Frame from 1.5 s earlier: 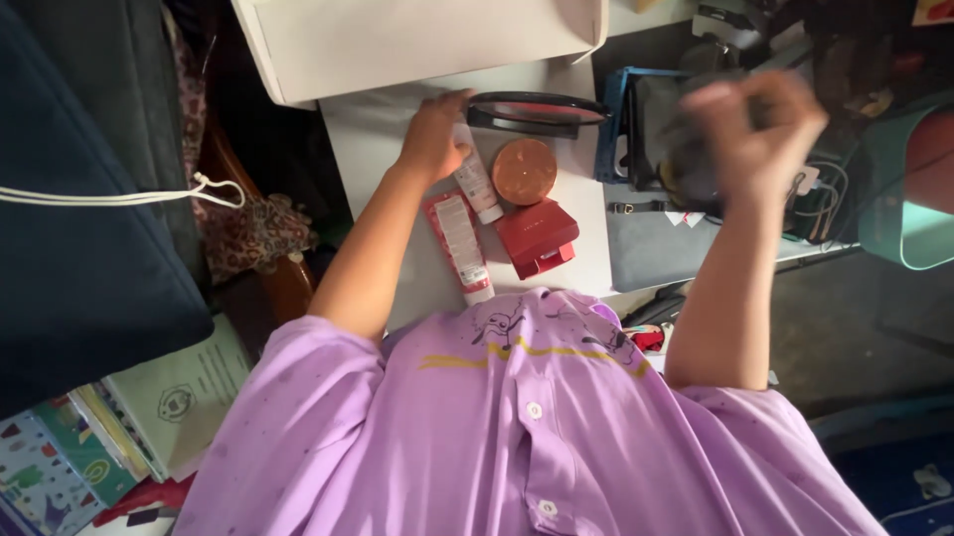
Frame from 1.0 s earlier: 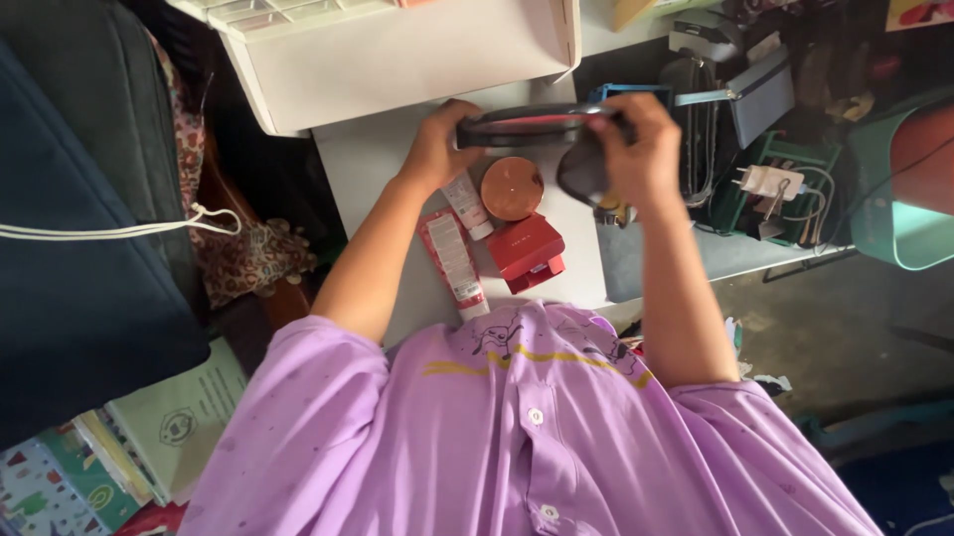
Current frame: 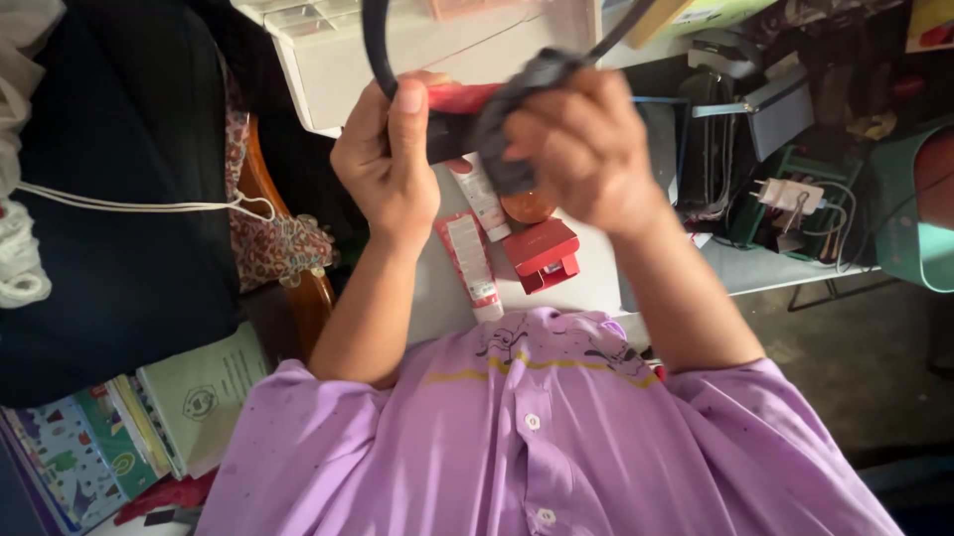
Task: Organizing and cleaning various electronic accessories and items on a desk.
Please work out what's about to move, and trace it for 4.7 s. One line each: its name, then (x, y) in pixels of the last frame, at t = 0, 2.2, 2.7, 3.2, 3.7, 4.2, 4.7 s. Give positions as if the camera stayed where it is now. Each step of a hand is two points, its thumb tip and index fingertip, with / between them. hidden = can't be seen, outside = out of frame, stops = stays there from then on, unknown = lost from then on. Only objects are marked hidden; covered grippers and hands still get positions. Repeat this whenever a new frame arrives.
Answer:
round black-framed stand mirror: (484, 45) (527, 74) (464, 28) (430, 45) (437, 62) (423, 37) (457, 55)
gray and yellow cleaning cloth: (522, 119) hidden (659, 101) (536, 92) (540, 94) (531, 122) (535, 107)
left hand: (410, 88)/(440, 85) (461, 133)/(455, 119) (398, 100)/(389, 71) (408, 109)/(375, 72) (405, 98)/(395, 95) (393, 96)/(385, 84) (430, 110)/(419, 87)

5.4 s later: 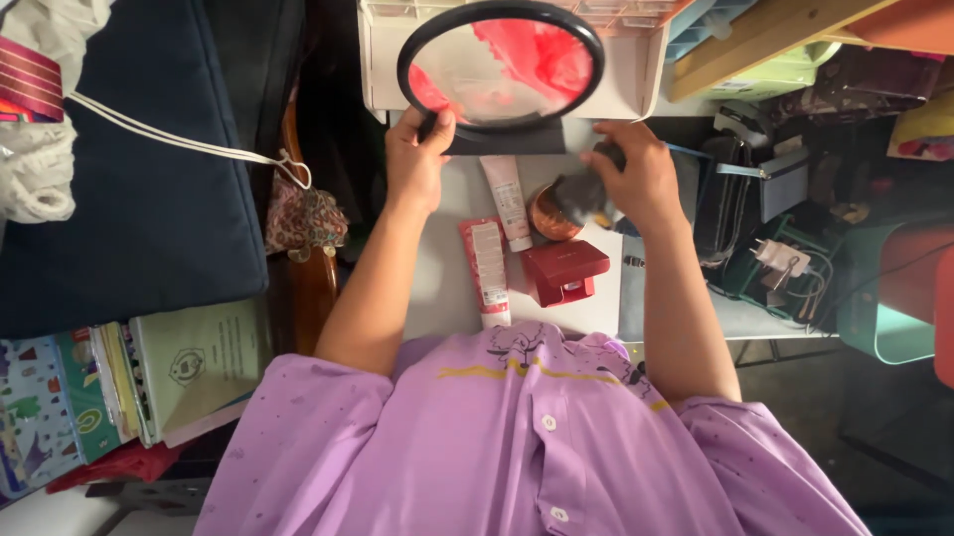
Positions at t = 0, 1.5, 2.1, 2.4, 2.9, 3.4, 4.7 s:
round black-framed stand mirror: (501, 65) (580, 102) (556, 135) (566, 148) (579, 35) (476, 0) (595, 19)
gray and yellow cleaning cloth: (584, 191) (590, 199) (588, 176) (587, 165) (586, 145) stops
left hand: (452, 113)/(454, 109) (491, 150)/(488, 132) (485, 152)/(486, 138) (493, 156)/(496, 137) (473, 98)/(450, 58) (450, 63)/(431, 18) (560, 50)/outside
right hand: (587, 151)/(602, 124) (639, 110)/(627, 122) (643, 130)/(619, 140) (652, 122)/(630, 135) outside outside unknown

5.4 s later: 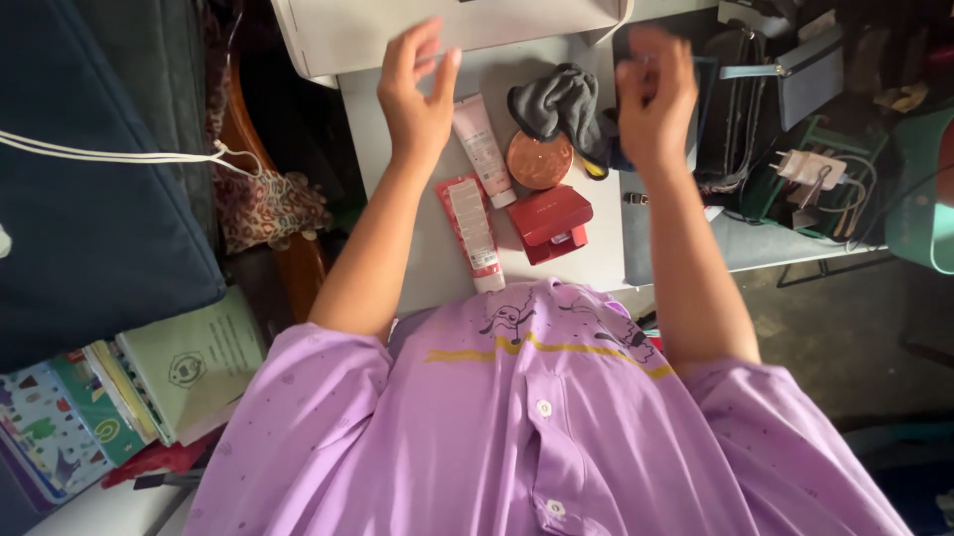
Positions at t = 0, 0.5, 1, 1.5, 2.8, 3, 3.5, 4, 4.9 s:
red cosmetic box: (550, 225) (550, 225) (550, 225) (550, 225) (521, 180) (536, 175) (541, 170) (548, 167) (543, 177)
left hand: (455, 52)/(435, 22) outside outside (477, 184)/(506, 159) (533, 209)/(496, 148) (522, 200)/(496, 150) (508, 181)/(504, 149) (511, 185)/(512, 146) (512, 200)/(535, 153)
right hand: (623, 70)/(636, 43) outside outside (608, 154)/(603, 135) (547, 180)/(555, 152) (565, 170)/(580, 157) (531, 193)/(528, 173) (528, 197)/(516, 179) (556, 209)/(549, 182)

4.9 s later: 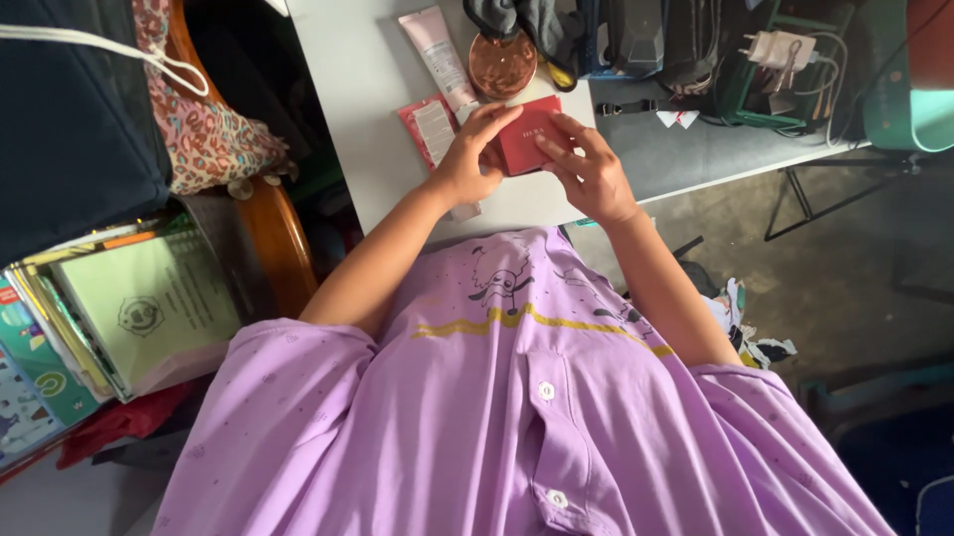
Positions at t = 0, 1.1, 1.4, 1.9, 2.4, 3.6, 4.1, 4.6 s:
red cosmetic box: (529, 136) (415, 106) (294, 36) outside outside outside outside hidden
round copper jar: (502, 64) (502, 64) (502, 64) (452, 59) (442, 62) outside hidden hidden
left hand: (497, 162)/(520, 109) (446, 148)/(441, 67) (348, 61)/outside (269, 19)/outside (275, 25)/outside (131, 86)/outside outside unknown
right hand: (545, 170)/(536, 140) (475, 137)/(467, 96) (372, 57)/(344, 8) (466, 56)/(442, 2) (460, 107)/(428, 6) outside outside unknown

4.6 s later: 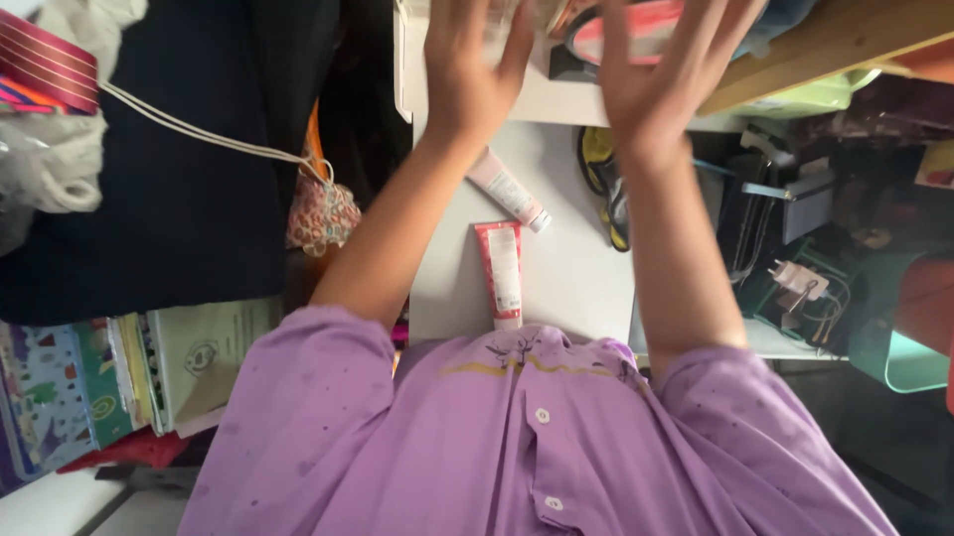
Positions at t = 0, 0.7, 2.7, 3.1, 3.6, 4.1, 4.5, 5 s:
gray and yellow cleaning cloth: (605, 182) (605, 182) (605, 182) (605, 182) (631, 154) (627, 215) (675, 205) (675, 205)
pale pink tube: (507, 189) (514, 164) (480, 39) outside outside stops
red and white tube: (502, 272) (498, 264) (428, 28) outside stops

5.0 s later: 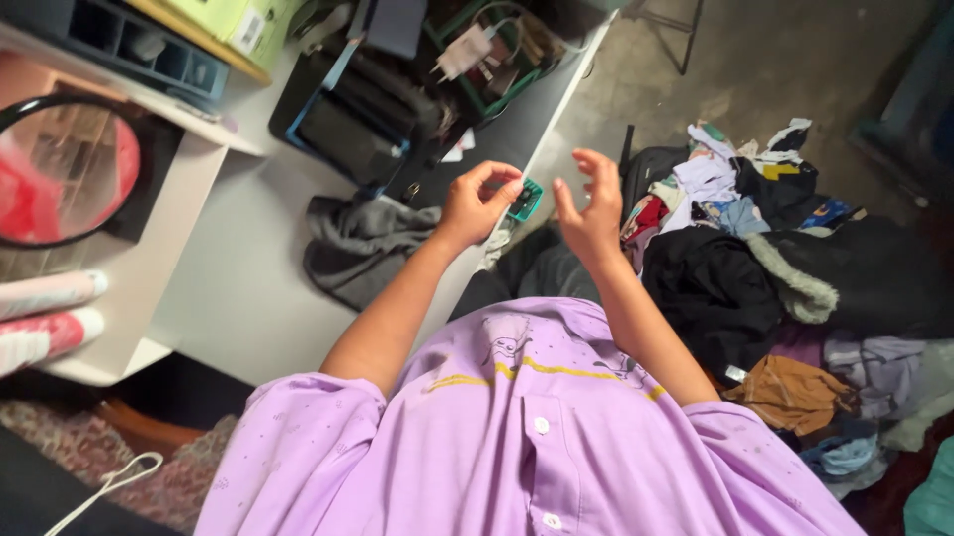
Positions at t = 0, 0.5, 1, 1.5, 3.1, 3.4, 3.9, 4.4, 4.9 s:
gray and yellow cleaning cloth: (365, 246) (365, 246) (365, 246) hidden (168, 295) (275, 346) (303, 314) (252, 287) (312, 378)
orange rounded rectangular mat: hidden outside outside (498, 151) (410, 443) (399, 454) (347, 323) (353, 329) (353, 307)
left hand: (520, 184)/(519, 175) outside/(555, 18) (583, 44)/(562, 42) (458, 288)/(448, 264) outside outside (384, 421)/(373, 404) (377, 418)/(364, 402) (359, 405)/(344, 405)
right hand: (559, 182)/(579, 153) outside outside (607, 103)/(587, 70) (204, 317)/(176, 321) (339, 332)/(314, 342) (380, 309)/(351, 303) (296, 290)/(260, 291) (391, 344)/(361, 347)

